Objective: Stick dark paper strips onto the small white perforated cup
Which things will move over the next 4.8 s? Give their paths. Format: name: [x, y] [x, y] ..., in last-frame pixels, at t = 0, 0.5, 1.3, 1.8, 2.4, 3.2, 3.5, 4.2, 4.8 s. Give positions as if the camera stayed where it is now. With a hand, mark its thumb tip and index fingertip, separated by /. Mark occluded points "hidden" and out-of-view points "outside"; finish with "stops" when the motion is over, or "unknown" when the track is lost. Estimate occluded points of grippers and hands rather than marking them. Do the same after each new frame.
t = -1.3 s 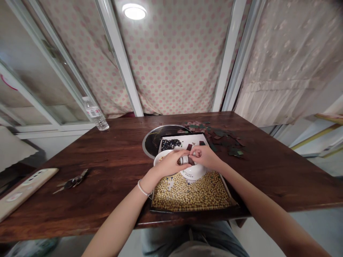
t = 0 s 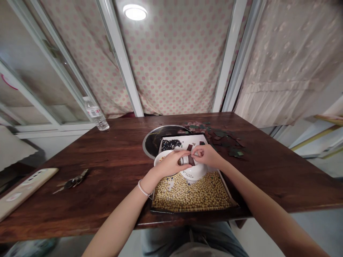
right hand: [194, 157]/[193, 158] [194, 164]/[195, 165] [193, 155]/[192, 156] [183, 160]/[180, 159] [186, 179]/[190, 182] [183, 179]/[187, 182] [189, 162]/[187, 164] [192, 161]/[191, 162] [192, 162]/[191, 164]

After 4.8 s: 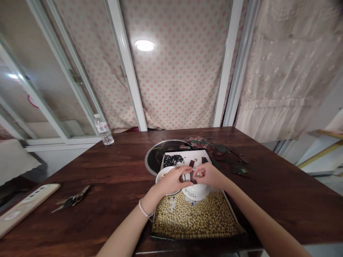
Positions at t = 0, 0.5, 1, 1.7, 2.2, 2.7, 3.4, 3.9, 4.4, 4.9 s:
right hand: [196, 180]/[195, 181] [196, 174]/[194, 175] [194, 174]/[192, 176] [195, 174]/[193, 176] [196, 180]/[195, 181] [192, 177]/[190, 179] [191, 197]/[196, 203] [191, 201]/[187, 201] [194, 215]/[180, 211] [190, 203]/[184, 202]

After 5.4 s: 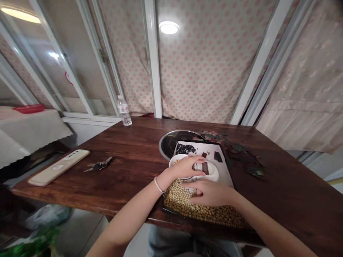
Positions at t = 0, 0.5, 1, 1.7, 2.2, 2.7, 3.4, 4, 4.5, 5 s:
left hand: [204, 177]/[208, 162] [205, 176]/[208, 162] [205, 177]/[207, 156] [206, 175]/[208, 153] [205, 175]/[208, 155] stops
right hand: [193, 202]/[182, 187] [204, 210]/[199, 210] [210, 169]/[210, 170] [209, 168]/[207, 169] [211, 165]/[209, 166] [208, 167]/[204, 164] [208, 166]/[206, 168] stops

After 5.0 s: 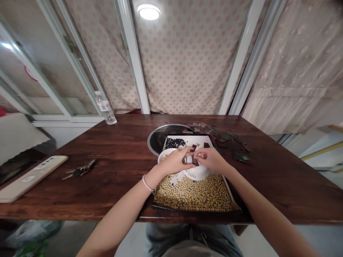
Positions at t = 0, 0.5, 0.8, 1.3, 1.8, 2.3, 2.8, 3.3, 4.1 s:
right hand: [196, 157]/[195, 159] [196, 157]/[194, 159] [197, 158]/[195, 161] [195, 156]/[194, 158] [197, 155]/[195, 156] [196, 158]/[195, 160] [188, 158]/[186, 160] [202, 161]/[202, 163] [196, 160]/[195, 163]

